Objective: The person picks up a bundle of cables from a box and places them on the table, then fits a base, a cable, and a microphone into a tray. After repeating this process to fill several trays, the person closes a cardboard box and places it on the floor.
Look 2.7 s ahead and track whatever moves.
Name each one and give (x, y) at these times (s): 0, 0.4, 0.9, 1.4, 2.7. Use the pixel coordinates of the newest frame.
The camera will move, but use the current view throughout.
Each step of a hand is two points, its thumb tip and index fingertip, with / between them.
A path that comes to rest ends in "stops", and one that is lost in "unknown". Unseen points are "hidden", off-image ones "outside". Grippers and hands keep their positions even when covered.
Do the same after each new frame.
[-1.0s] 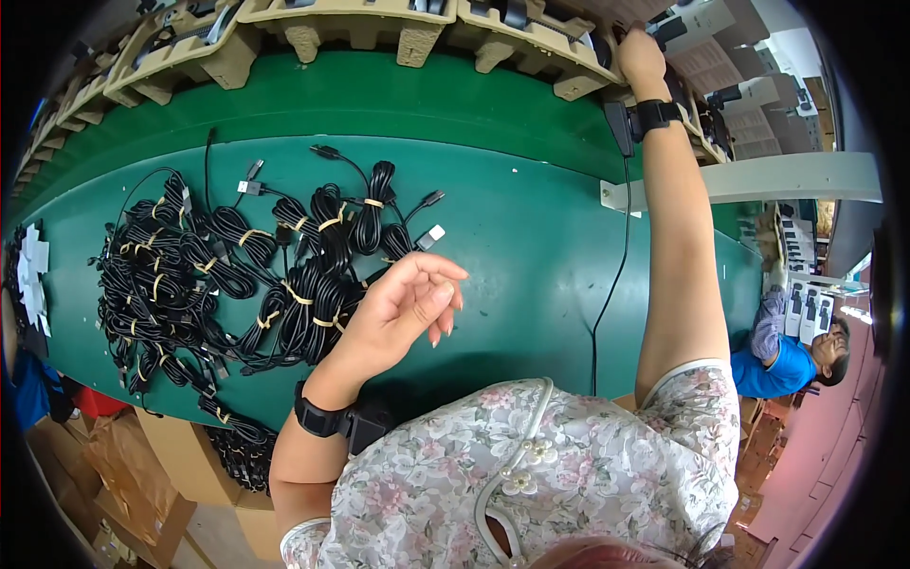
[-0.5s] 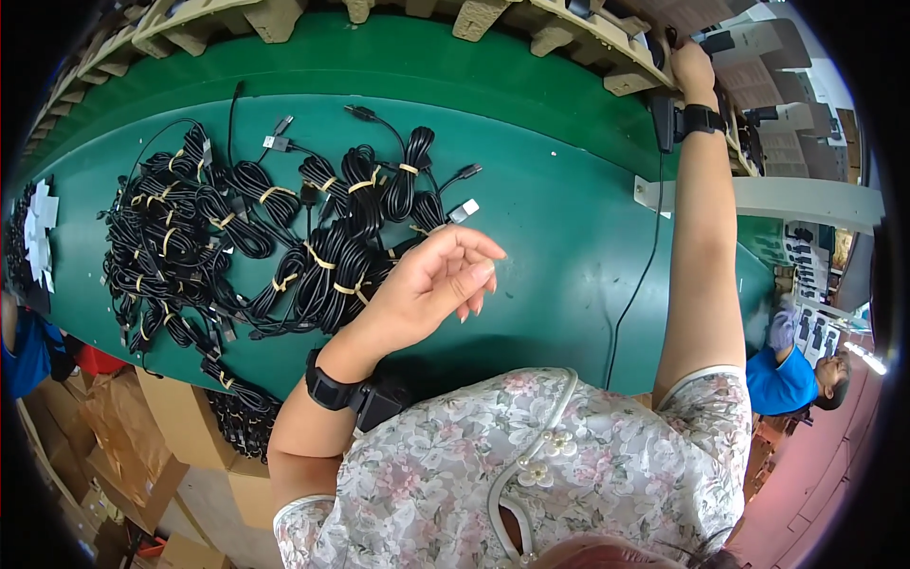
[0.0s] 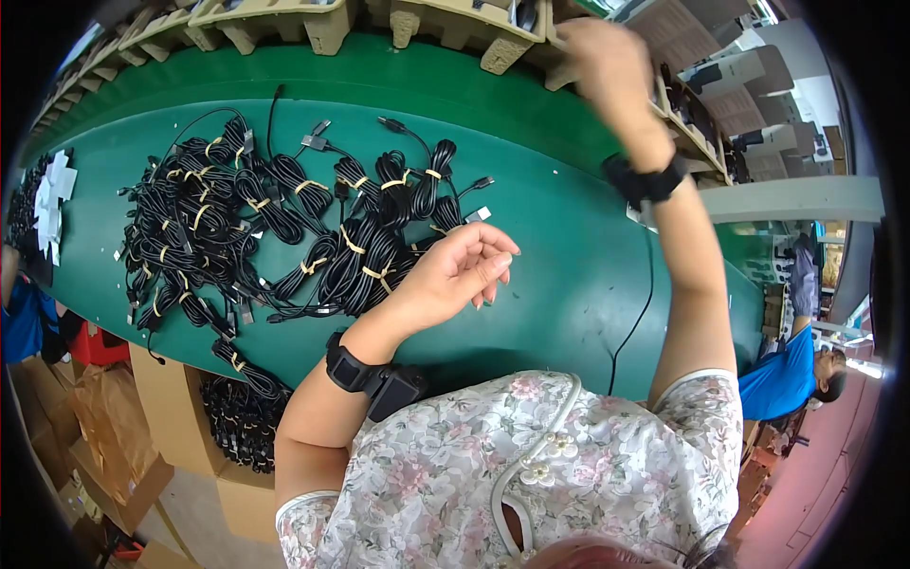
coiled black USB cable: (432, 176) (429, 175) (536, 157) (518, 229) (616, 25)
left hand: (507, 259)/(515, 256) (523, 265)/(522, 269) (521, 241)/(535, 240) (475, 209)/(464, 171) (481, 226)/(494, 222)
right hand: (581, 59)/(573, 43) (450, 201)/(450, 175) (548, 133)/(523, 144) (530, 223)/(532, 206) (617, 29)/(626, 37)

